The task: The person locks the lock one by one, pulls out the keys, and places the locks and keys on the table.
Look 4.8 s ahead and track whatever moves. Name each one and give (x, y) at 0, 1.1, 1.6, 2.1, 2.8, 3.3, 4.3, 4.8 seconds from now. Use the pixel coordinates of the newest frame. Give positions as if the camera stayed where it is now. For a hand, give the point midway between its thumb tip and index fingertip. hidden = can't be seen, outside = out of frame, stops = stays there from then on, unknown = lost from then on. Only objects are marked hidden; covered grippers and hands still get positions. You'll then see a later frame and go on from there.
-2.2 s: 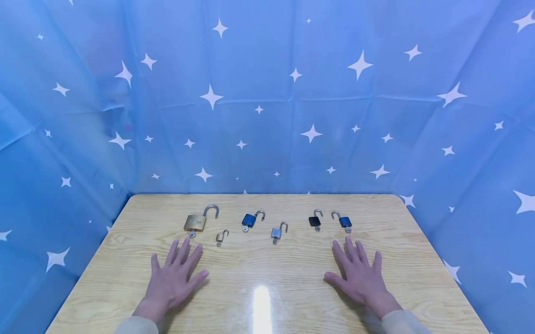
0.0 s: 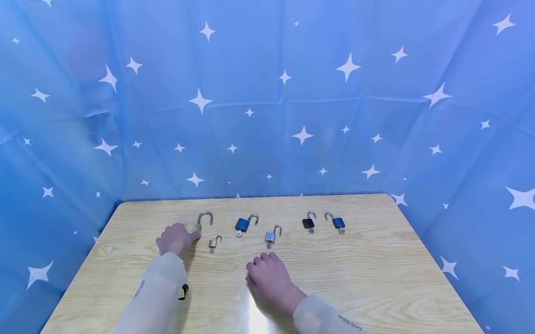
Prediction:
large brass padlock: (193, 228) (199, 225) (235, 240) (247, 253) (265, 258) (269, 260) (274, 262) (272, 264)
large silver key: hidden (197, 242) (219, 256) (245, 271) (264, 277) (267, 280) (274, 283) (275, 284)
left hand: (197, 237) (203, 228) (238, 240) (253, 255) (274, 260) (278, 261) (283, 264) (283, 267)
right hand: (257, 276) (265, 277) (274, 260) (284, 237) (284, 230) (284, 231) (275, 235) (274, 237)

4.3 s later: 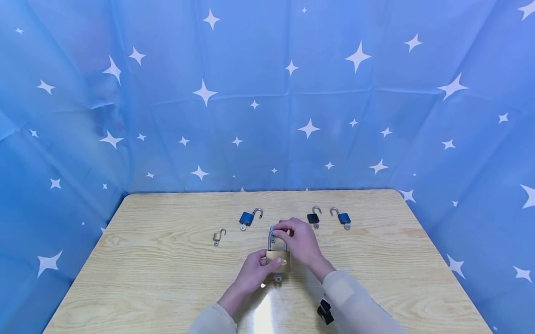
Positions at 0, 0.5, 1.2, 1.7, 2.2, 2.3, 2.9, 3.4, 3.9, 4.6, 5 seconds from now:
large brass padlock: (278, 258) (277, 259) (276, 258) (274, 257) (274, 255) (274, 255) (274, 256) (276, 253) (275, 254) (271, 252) (265, 245)
large silver key: (278, 278) (278, 279) (279, 279) (276, 278) (277, 277) (277, 277) (276, 277) (279, 275) (278, 275) (272, 271) (265, 262)
left hand: (287, 259) (287, 262) (287, 260) (285, 258) (287, 258) (288, 259) (288, 259) (289, 259) (287, 257) (281, 251) (274, 242)
right hand: (279, 231) (278, 232) (279, 233) (278, 234) (281, 234) (282, 236) (285, 236) (286, 238) (282, 235) (291, 238) (285, 260)

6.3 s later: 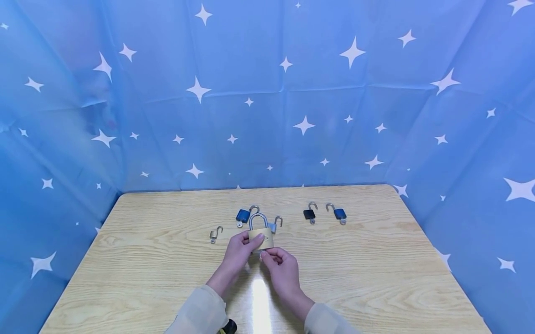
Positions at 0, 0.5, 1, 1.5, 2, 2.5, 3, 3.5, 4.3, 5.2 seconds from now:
large brass padlock: (261, 237) (260, 238) (259, 238) (257, 238) (248, 238) (234, 248) (234, 255) stops
large silver key: (262, 254) (261, 256) (260, 257) (257, 263) (261, 263) (256, 262) (253, 265) (252, 266) (252, 266) (243, 277)
left hand: (269, 235) (268, 236) (267, 236) (266, 237) (256, 238) (243, 249) (242, 256) (238, 259) (236, 256) (233, 252)
right hand: (268, 253) (267, 255) (265, 260) (263, 265) (268, 266) (263, 266) (258, 269) (257, 271) (258, 271) (250, 281)

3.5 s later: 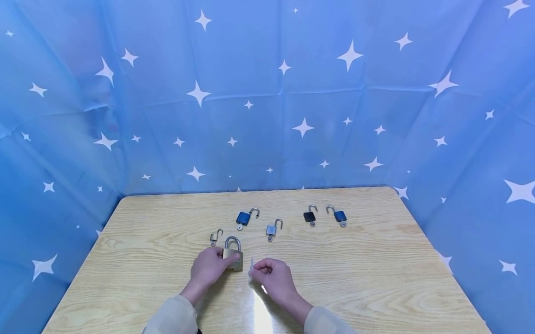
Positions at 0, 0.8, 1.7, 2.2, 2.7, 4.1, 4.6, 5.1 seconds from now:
large silver key: (252, 268) (251, 268) (243, 279) (232, 285) stops
left hand: (238, 261) (236, 258) (233, 254) (225, 247) (221, 245) (217, 244) (216, 237) (219, 236)
right hand: (257, 273) (257, 273) (249, 283) (240, 291) (238, 290) (238, 289) (252, 277) (277, 263)

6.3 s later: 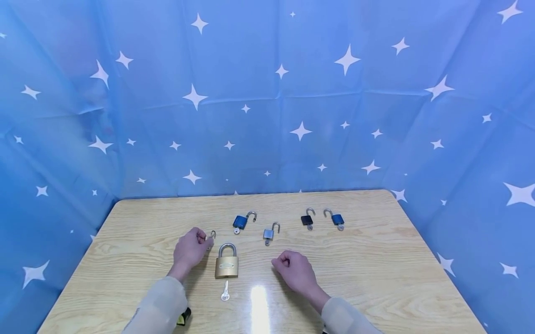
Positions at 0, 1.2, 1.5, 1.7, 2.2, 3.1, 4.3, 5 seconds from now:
small brass padlock: (209, 239) (258, 252) (264, 254) (266, 255) (267, 256) (269, 256) (267, 256) (261, 254)
left hand: (214, 239) (266, 253) (274, 258) (275, 260) (276, 261) (278, 261) (275, 260) (270, 255)
right hand: (282, 265) (279, 247) (275, 245) (275, 246) (274, 247) (274, 248) (272, 250) (276, 257)

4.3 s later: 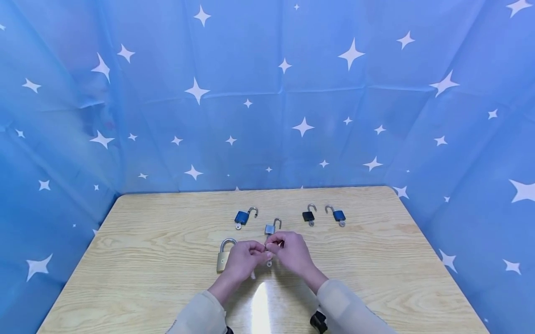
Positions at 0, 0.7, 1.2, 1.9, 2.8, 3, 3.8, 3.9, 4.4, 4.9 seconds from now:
left hand: (277, 256) (271, 250) stops
right hand: (273, 246) (277, 253) (271, 263) (271, 259) (271, 260) (272, 260) (272, 262) stops

